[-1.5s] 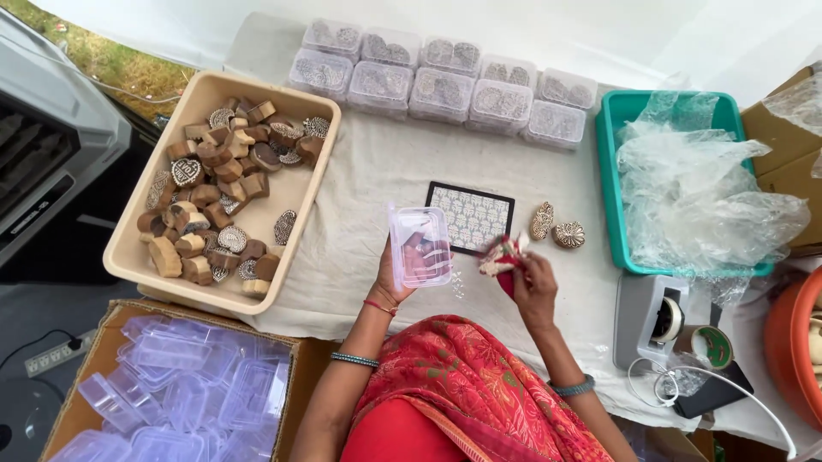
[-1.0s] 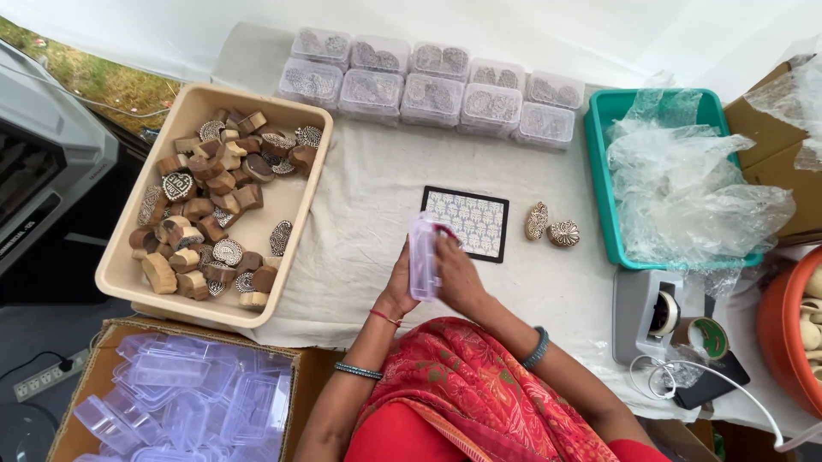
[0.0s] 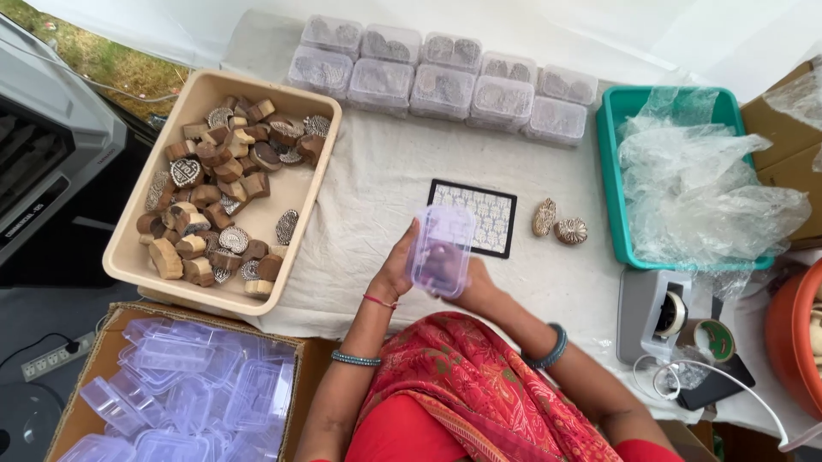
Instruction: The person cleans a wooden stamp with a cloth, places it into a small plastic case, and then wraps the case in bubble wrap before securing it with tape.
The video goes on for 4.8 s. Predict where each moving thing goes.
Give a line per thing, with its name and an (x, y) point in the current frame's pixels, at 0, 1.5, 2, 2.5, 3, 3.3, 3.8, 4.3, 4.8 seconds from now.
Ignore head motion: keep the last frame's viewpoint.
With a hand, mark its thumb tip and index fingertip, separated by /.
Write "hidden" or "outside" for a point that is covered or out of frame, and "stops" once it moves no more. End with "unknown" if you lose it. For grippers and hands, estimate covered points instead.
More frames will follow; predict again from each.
clear plastic hinged case: (442, 250) (433, 234) (438, 244) (416, 236) (442, 274) (432, 260) (428, 271) (432, 264) (420, 255)
red floral cloth: (441, 263) (480, 245) (466, 197) (470, 231) (470, 260) (471, 241) (424, 224) (439, 216) (417, 230)
left hand: (413, 217)/(443, 219) (408, 217)/(399, 209) (418, 222)/(445, 223) (382, 217)/(420, 214) (416, 235)/(438, 239) (414, 234)/(422, 232) (412, 229)/(417, 235) (417, 230)/(419, 234) (393, 228)/(410, 229)
right hand: (428, 284)/(423, 267) (491, 248)/(491, 233) (459, 233)/(461, 218) (487, 254)/(486, 219) (462, 234)/(464, 223) (463, 208)/(472, 198) (425, 234)/(427, 219) (434, 220)/(436, 204) (425, 242)/(419, 229)

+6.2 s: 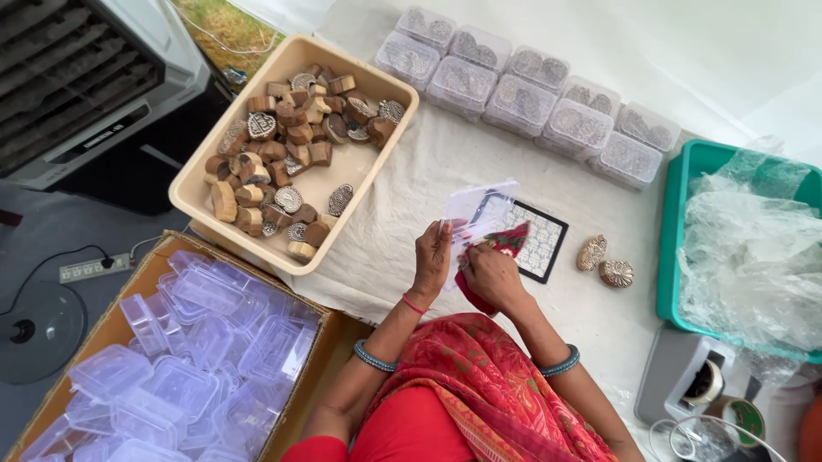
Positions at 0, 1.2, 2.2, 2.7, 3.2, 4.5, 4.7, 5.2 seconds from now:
clear plastic hinged case: (473, 228) (465, 215) (499, 263) (519, 228) (492, 231) (517, 226) (516, 224) (512, 220)
red floral cloth: (495, 263) (459, 302) (507, 277) (517, 303) (583, 329) (579, 276) stops
oblong carved wooden stamp: (591, 252) (591, 252) (591, 252) (591, 252) (591, 252) (591, 248) (588, 247) (514, 218)
left hand: (446, 222)/(462, 220) (439, 222)/(452, 223) (467, 219)/(476, 233) (486, 209)/(487, 191) (464, 202)/(470, 205) (494, 242)/(496, 211) (492, 241)/(494, 207) (492, 243)/(493, 203)
right hand: (465, 261)/(473, 257) (450, 280)/(452, 262) (501, 240)/(485, 234) (481, 289)/(468, 277) (557, 315)/(563, 305) (580, 251)/(608, 244) (573, 250)/(602, 245) (505, 227)/(526, 217)

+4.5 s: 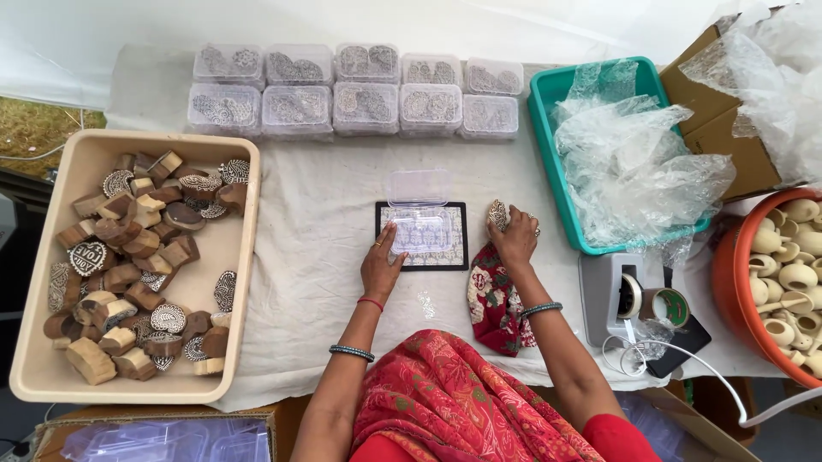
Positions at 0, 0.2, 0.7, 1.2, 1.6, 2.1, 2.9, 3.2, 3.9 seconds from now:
oblong carved wooden stamp: (497, 214) (495, 214) (415, 225) (404, 227) stops
round carved wooden stamp: (524, 228) (524, 228) (524, 228) (524, 228) (524, 228) (519, 224) (425, 229) stops
right hand: (489, 223)/(510, 206) (483, 224)/(506, 208) (410, 237)/(425, 218) (399, 240)/(414, 224) (471, 228)/(485, 212) (505, 232)/(531, 210) (422, 244)/(432, 216) (425, 246)/(433, 218) (445, 187)/(465, 159)

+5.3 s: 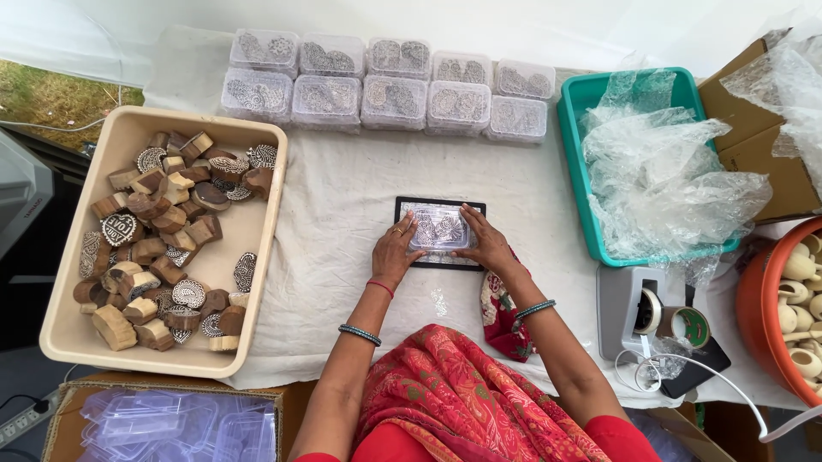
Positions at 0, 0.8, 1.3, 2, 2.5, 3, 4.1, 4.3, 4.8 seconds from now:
left hand: (424, 255)/(416, 221) (422, 255)/(414, 225) (423, 250)/(415, 223) (415, 252)/(410, 226) (420, 252)/(415, 227) (419, 252)/(412, 228) (409, 251)/(420, 237) (409, 253)/(419, 239) (407, 260)/(414, 235)
right hand: (451, 257)/(462, 207) (453, 257)/(463, 210) (455, 252)/(463, 209) (452, 256)/(458, 212) (455, 256)/(462, 213) (454, 254)/(462, 213) (452, 255)/(451, 238) (454, 258)/(452, 240) (635, 249)/(646, 242)

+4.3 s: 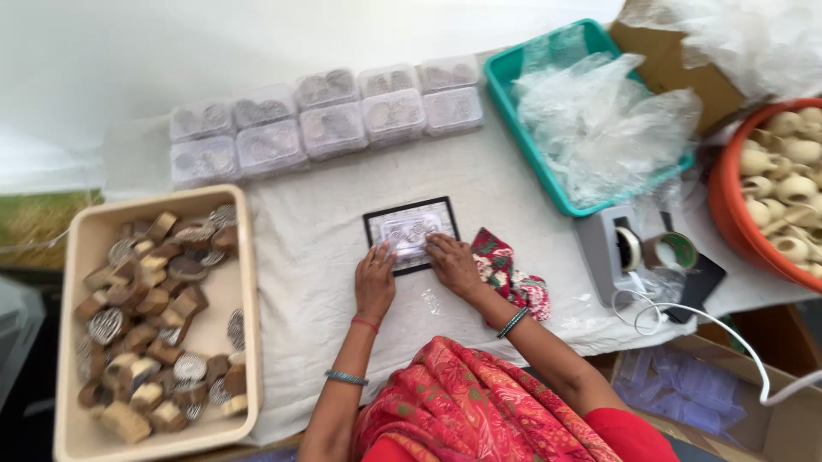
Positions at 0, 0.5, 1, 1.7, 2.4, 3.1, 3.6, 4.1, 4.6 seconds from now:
bubble wrap sheet: hidden (642, 125) (642, 125) (663, 135) (424, 245) (393, 243) (389, 251) (392, 253) (385, 265)
left hand: (389, 270)/(394, 254) (388, 277)/(387, 252) (387, 280)/(381, 256) (405, 270)/(401, 251) (404, 248)/(394, 224) (338, 254)/(337, 242) (386, 282)/(378, 281) (383, 270)/(388, 276) (350, 293)/(353, 286)
right hand: (432, 261)/(425, 245) (597, 199)/(604, 189) (589, 143)/(619, 114) (630, 152)/(644, 153) (484, 254)/(471, 238) (463, 214)/(460, 221) (444, 246)/(449, 232) (407, 300)/(408, 286) (467, 294)/(457, 289)

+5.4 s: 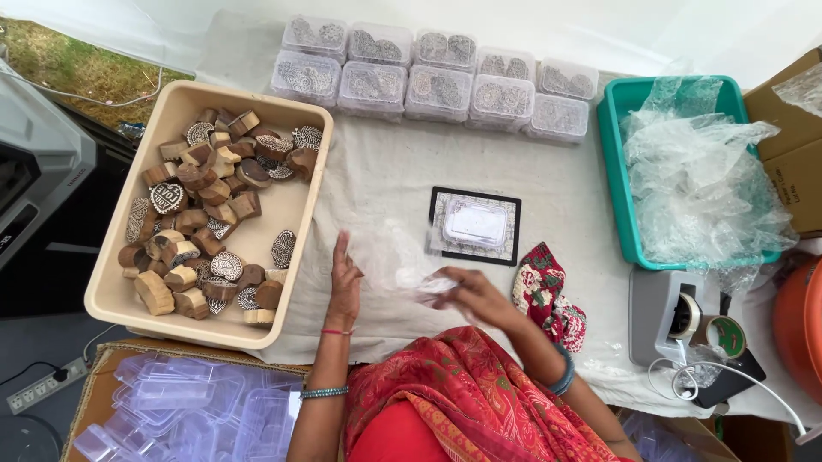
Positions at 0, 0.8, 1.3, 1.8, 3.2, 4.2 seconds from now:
bubble wrap sheet: (396, 261) (495, 212) (486, 217) (481, 207) (468, 214) (473, 214)
left hand: (360, 267)/(350, 233) (437, 205)/(442, 199) (420, 217)/(420, 218) (414, 239)/(410, 227) (475, 241)/(480, 213) (474, 243)/(478, 216)
right hand: (446, 292)/(433, 278) (546, 186)/(546, 190) (548, 183)/(549, 186) (476, 234)/(493, 206) (488, 201)/(491, 192) (470, 178)/(468, 170)

